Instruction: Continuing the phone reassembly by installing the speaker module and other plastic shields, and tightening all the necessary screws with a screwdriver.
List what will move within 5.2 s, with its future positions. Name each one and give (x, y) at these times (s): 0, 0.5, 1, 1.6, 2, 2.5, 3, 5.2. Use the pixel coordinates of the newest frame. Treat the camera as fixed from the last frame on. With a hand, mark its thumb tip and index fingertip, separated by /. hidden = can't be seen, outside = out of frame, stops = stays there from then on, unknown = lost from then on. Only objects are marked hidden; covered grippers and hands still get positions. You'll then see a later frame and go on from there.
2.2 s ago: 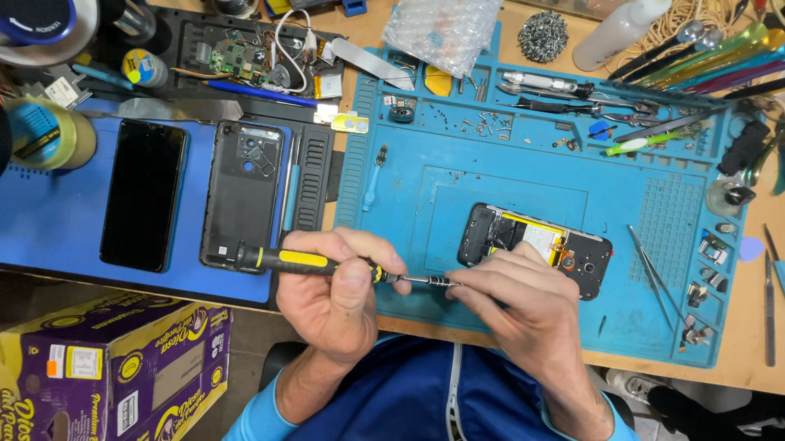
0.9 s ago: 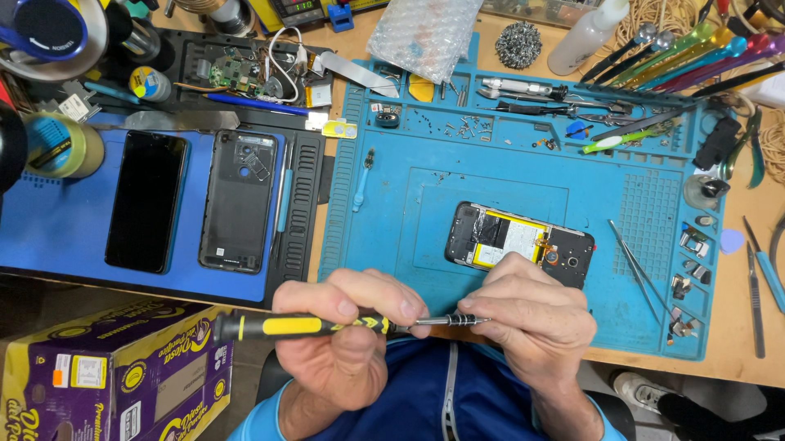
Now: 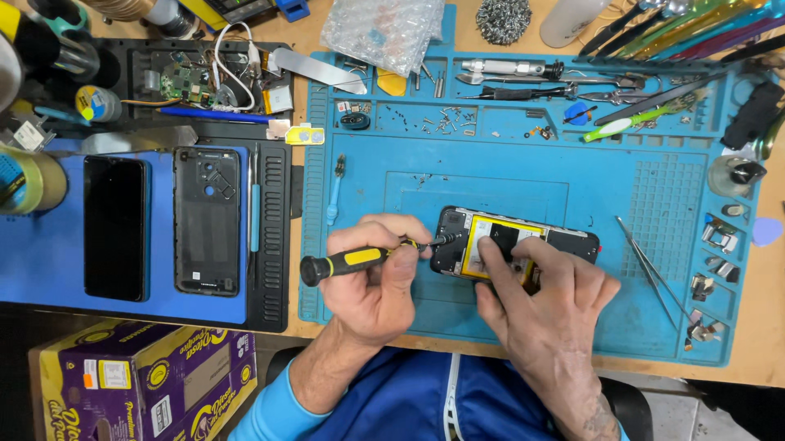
black and yellow precision screwdriver: (378, 255) (391, 251) (532, 266) (457, 237) (453, 237) (410, 249) (356, 264) (344, 279)
left hand: (405, 248)/(391, 246) (420, 246)/(406, 243) (496, 248)/(486, 267) (474, 249)/(479, 233) (487, 246)/(488, 243) (449, 238)/(472, 267) (368, 325)/(411, 291) (378, 264)/(375, 256)
right hand: (478, 280)/(484, 245) (477, 282)/(483, 249) (474, 266)/(481, 274) (458, 259)/(465, 208) (465, 234)/(462, 213) (474, 232)/(454, 240) (499, 334)/(598, 220) outside

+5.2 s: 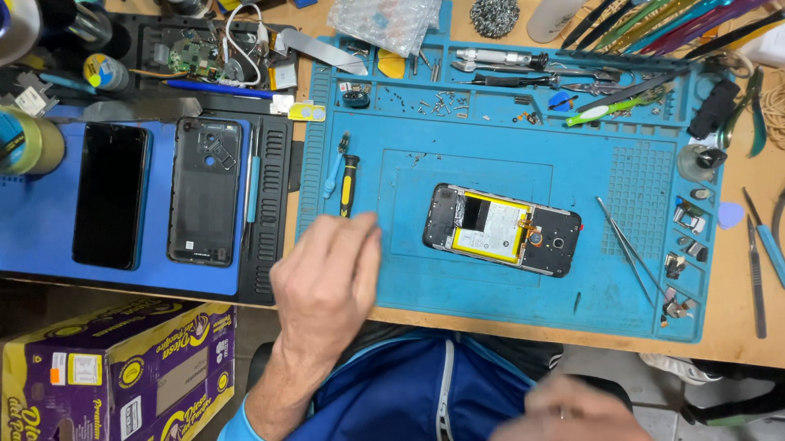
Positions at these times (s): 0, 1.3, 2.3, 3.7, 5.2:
black and yellow precision screwdriver: (347, 201) (347, 201) (343, 227) (341, 215) (330, 215)
left hand: (374, 226)/(372, 217) (426, 269)/(435, 264) (350, 263)/(332, 272) (370, 215)/(364, 204) (376, 220)/(368, 210)
right hand: (526, 404)/outside (491, 323)/(490, 313) (499, 307)/(497, 300) (444, 204)/(448, 179) (446, 184)/(452, 191)

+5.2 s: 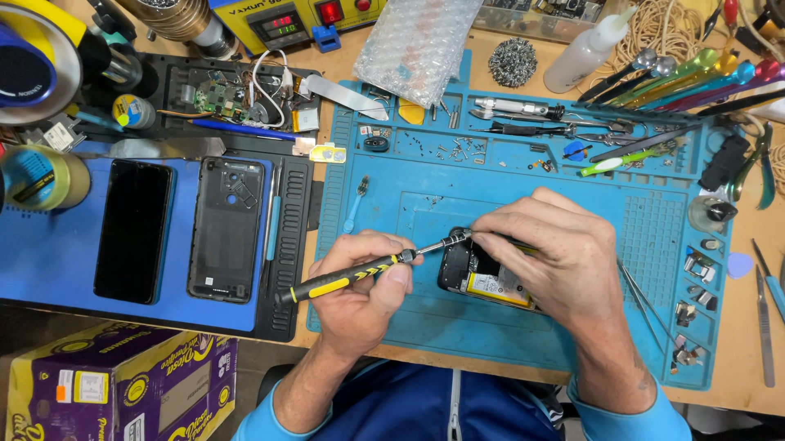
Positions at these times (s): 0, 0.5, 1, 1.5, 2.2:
black and yellow precision screwdriver: (365, 271) (364, 268) (386, 250) (404, 247) hidden
left hand: (403, 265)/(395, 254) (398, 263)/(395, 256) (428, 246)/(427, 240) (447, 240)/(438, 234) (483, 243)/(470, 236)
right hand: (471, 228)/(476, 235) (467, 241)/(468, 241) (485, 233)/(493, 220) (488, 235)/(498, 223) (494, 232)/(451, 220)

